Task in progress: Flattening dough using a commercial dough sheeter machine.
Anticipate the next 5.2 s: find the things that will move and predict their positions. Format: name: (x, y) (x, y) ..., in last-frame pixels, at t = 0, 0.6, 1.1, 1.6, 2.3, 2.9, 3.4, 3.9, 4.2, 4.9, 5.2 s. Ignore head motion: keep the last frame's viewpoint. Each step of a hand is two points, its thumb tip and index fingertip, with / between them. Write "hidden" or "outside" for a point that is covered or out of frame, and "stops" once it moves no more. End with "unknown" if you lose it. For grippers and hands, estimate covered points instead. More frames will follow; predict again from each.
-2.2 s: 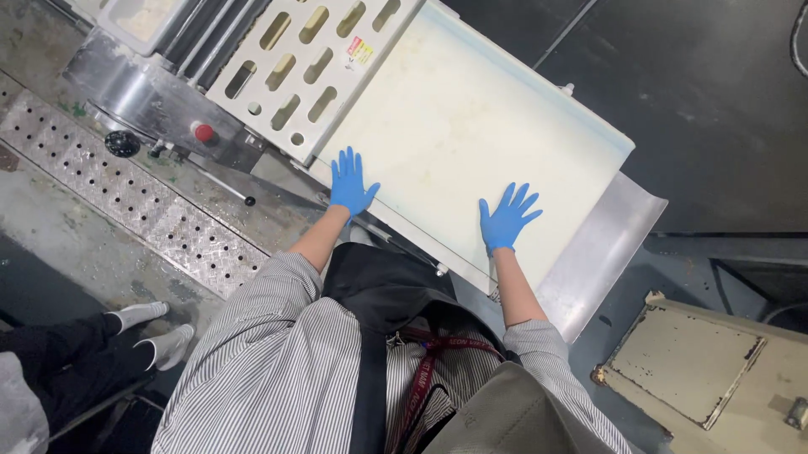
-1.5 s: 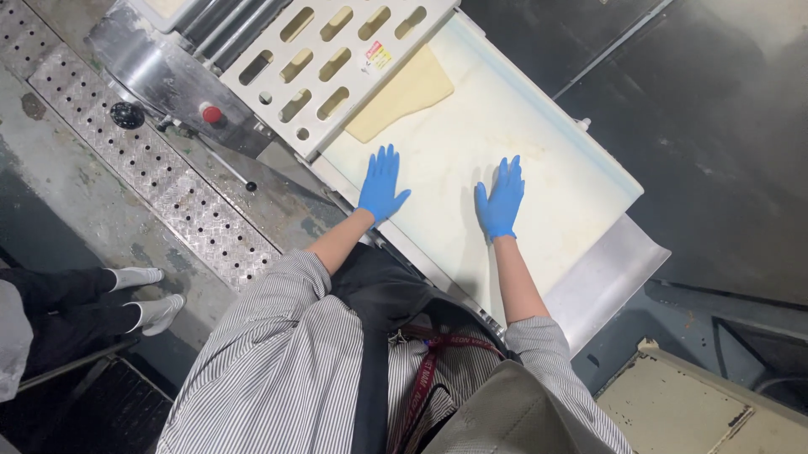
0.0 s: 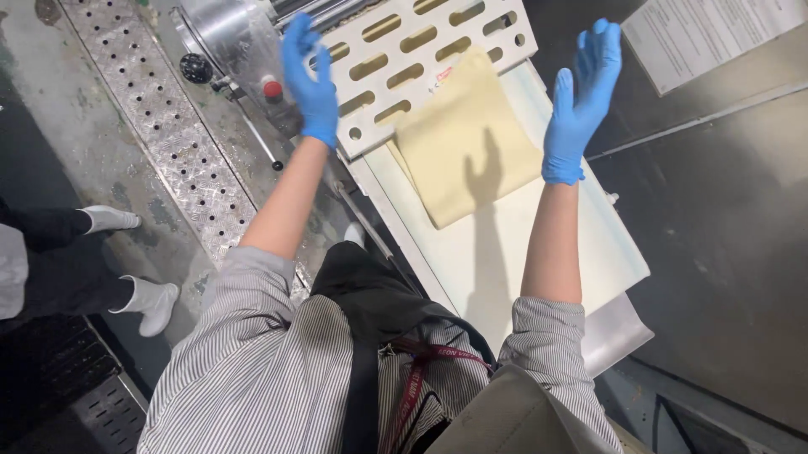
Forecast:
pale yellow dough sheet: (465, 136) (499, 185) (516, 197) (516, 210) (515, 192) (600, 222) (587, 254) (590, 245) (582, 234) (534, 214) (525, 215)
thin direction lever with small black knob: (258, 135) (258, 139) (259, 122) (245, 112) (279, 105) (279, 105) (279, 105) (298, 78) (312, 83) (451, 153) (451, 153)
left hand: (322, 46)/(304, 16) (275, 153)/(273, 155) (287, 126)/(287, 138) (263, 122)/(264, 132) (415, 120)/(395, 121) (602, 274)/(609, 250) outside (292, 82)/(294, 95) (295, 88)/(300, 104) (443, 202)/(428, 208) (589, 237)/(601, 227)
right hand: (563, 73)/(611, 34) (481, 190)/(514, 173) (546, 271)/(579, 261) (543, 272)/(580, 266) (537, 236)/(570, 231) (607, 261)/(600, 237) (599, 264)/(606, 252) (580, 258)/(601, 260) (566, 246)/(583, 250) (542, 269)/(532, 245) (517, 257)/(515, 247)

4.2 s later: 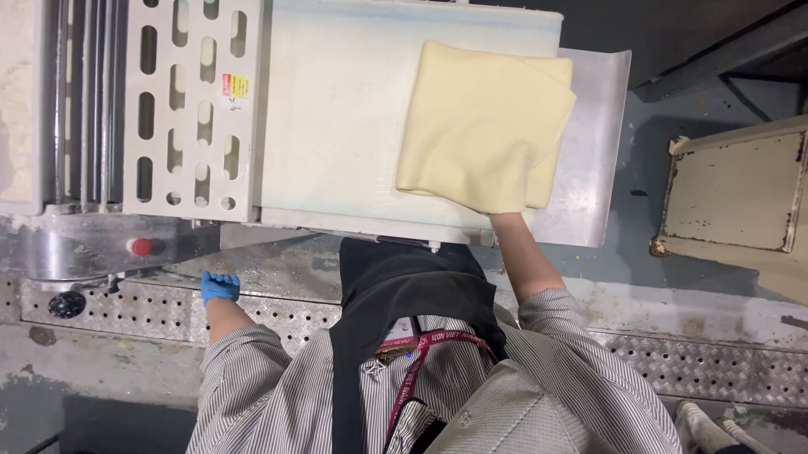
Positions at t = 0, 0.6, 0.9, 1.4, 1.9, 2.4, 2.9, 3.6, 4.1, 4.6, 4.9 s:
pale yellow dough sheet: (485, 126) (446, 142) (438, 153) (441, 144) (438, 134) (434, 149) (430, 150) (422, 158) (420, 153) (433, 59) (417, 129)
thin direction lever with small black knob: (181, 274) (215, 294) stops
left hand: (199, 265)/(211, 273) (364, 225)/(362, 237) (497, 116)/(498, 95) (409, 87)/(400, 70) (468, 75)/(474, 45) (479, 95)/(471, 83) (472, 96)/(480, 83) (465, 134)/(496, 106) (443, 100)/(455, 91) unknown
right hand: (477, 157)/(496, 142) (495, 180)/(468, 168) (469, 190)/(463, 180) (402, 179)/(415, 162) (444, 177)/(446, 168) (477, 187)/(493, 175) (482, 189)/(498, 175) (457, 192)/(463, 181) (454, 187)/(456, 172) (466, 129)/(457, 98) (452, 223)/(440, 197)

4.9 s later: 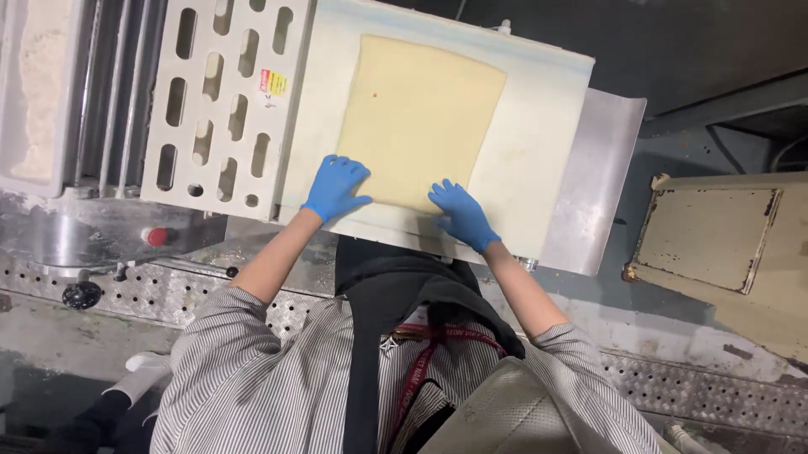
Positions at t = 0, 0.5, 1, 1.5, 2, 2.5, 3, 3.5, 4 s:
pale yellow dough sheet: (417, 124) (423, 115) (403, 140) (403, 127) (402, 120) (400, 114) (420, 110) (426, 101) (419, 138)
thickness handle with large black ball knob: (81, 295) (81, 295) (81, 295) (81, 295) (81, 295) (81, 295) (58, 256) outside outside
left hand: (365, 198)/(364, 176) (386, 78)/(376, 92) (331, 101)/(315, 90) (357, 103)/(354, 102) unknown
right hand: (439, 221)/(431, 195) (473, 101)/(466, 106) (466, 128)/(492, 111) (439, 127)/(453, 102) (442, 136)/(452, 112) (384, 123)/(395, 90) (421, 26)/(422, 30) (411, 54)/(421, 50) (414, 59)/(415, 59)

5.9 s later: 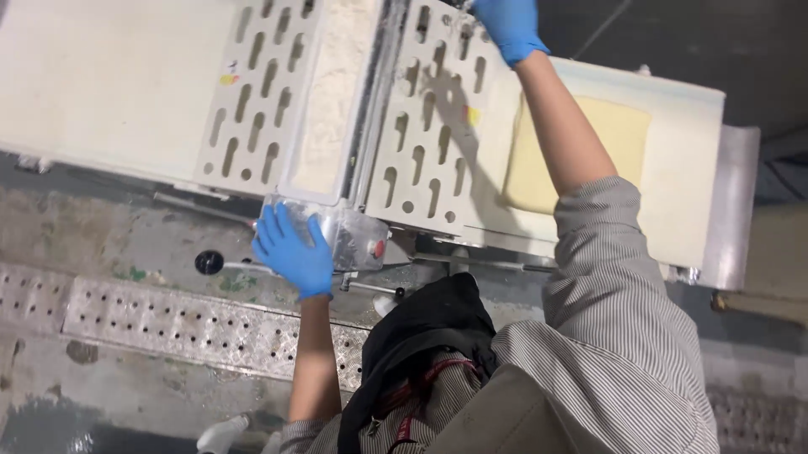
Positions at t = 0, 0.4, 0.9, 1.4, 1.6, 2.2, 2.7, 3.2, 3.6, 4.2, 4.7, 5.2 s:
thin direction lever with small black knob: (374, 288) (374, 288) (374, 288) (374, 288) (374, 288) (374, 288) (374, 288) (412, 280) (423, 281) (423, 281) (413, 281) (406, 285)
thickness handle with large black ball knob: (210, 262) (210, 262) (210, 262) (210, 262) (210, 262) (210, 262) (285, 256) (259, 239) (271, 242) (279, 237) (274, 234) (270, 238)
left hand: (315, 216)/(282, 203) (308, 221)/(276, 212) (308, 245)/(279, 232) (312, 251)/(282, 239) (315, 251)/(286, 238) (322, 246)/(302, 229) (309, 274)/(292, 254) (336, 266)/(323, 239) (276, 216)/(285, 219) (282, 209)/(287, 226) (279, 209)/(283, 225) (273, 209)/(277, 227)

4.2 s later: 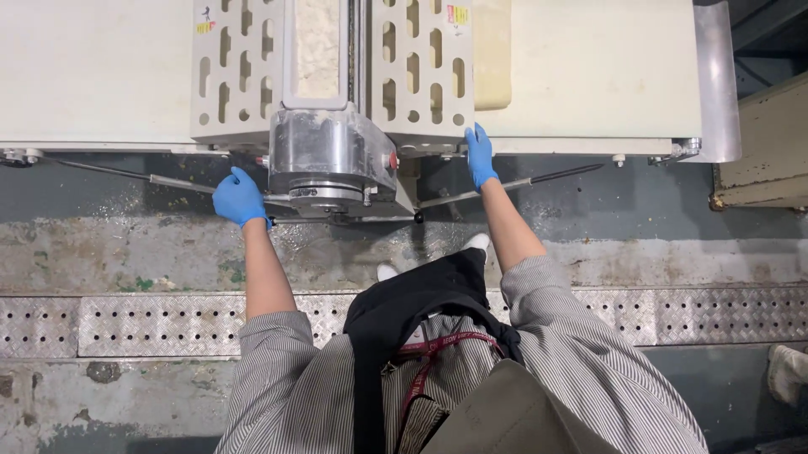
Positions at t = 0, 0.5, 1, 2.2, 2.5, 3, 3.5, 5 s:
thin direction lever with small black knob: (389, 218) (375, 218) (369, 221) (407, 167) (407, 167) (407, 167) (403, 165) (379, 196)
thickness handle with large black ball knob: (236, 198) (230, 196) (228, 204) (260, 186) (259, 190) (256, 173) (309, 169) (310, 168)
left hand: (232, 165)/(241, 184) (228, 165)/(237, 184) (224, 170)/(233, 190) (309, 156)/(305, 146) (308, 161)/(304, 149) (305, 145)/(300, 130) (351, 168)/(361, 142) (335, 162)/(360, 147)
right hand: (463, 130)/(465, 121) (396, 218)/(397, 220) (390, 231)/(392, 219) (377, 62)/(365, 30) (403, 20)/outside (408, 175)/(411, 157) (402, 166)/(401, 163) (389, 209)/(397, 213)

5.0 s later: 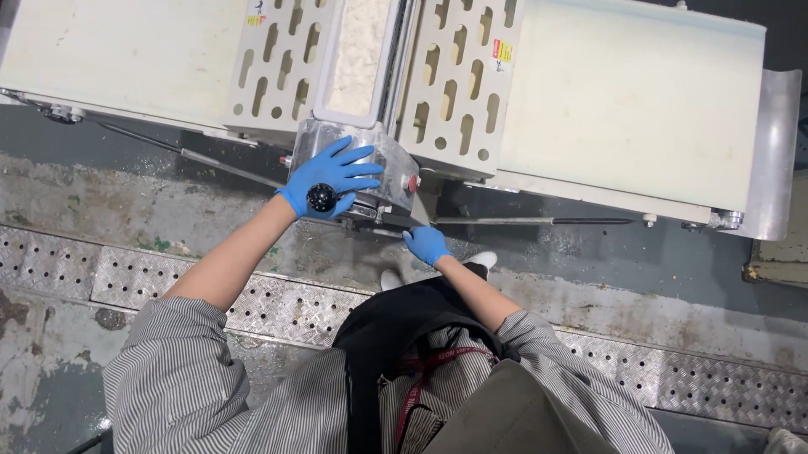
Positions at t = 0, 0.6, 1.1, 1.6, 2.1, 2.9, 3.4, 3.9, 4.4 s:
thickness handle with large black ball knob: (322, 197) (321, 193) (319, 196) (328, 198) (332, 198) (337, 196) (352, 196) (356, 199) (359, 197)
left hand: (347, 197)/(376, 185) (344, 188)/(377, 179) (346, 192)/(373, 182) (346, 192)/(376, 189) (351, 193)/(376, 183) (358, 195)/(386, 184) (373, 192)/(388, 183) (381, 202)/(389, 197) (376, 198)/(391, 193)
right hand: (403, 234)/(411, 239) (406, 234)/(416, 237) (399, 259)/(409, 222) (399, 259)/(405, 222) (400, 258)/(405, 222) (405, 256)/(410, 221) (407, 240)/(414, 236) (418, 239)/(412, 228) (421, 235)/(418, 226)

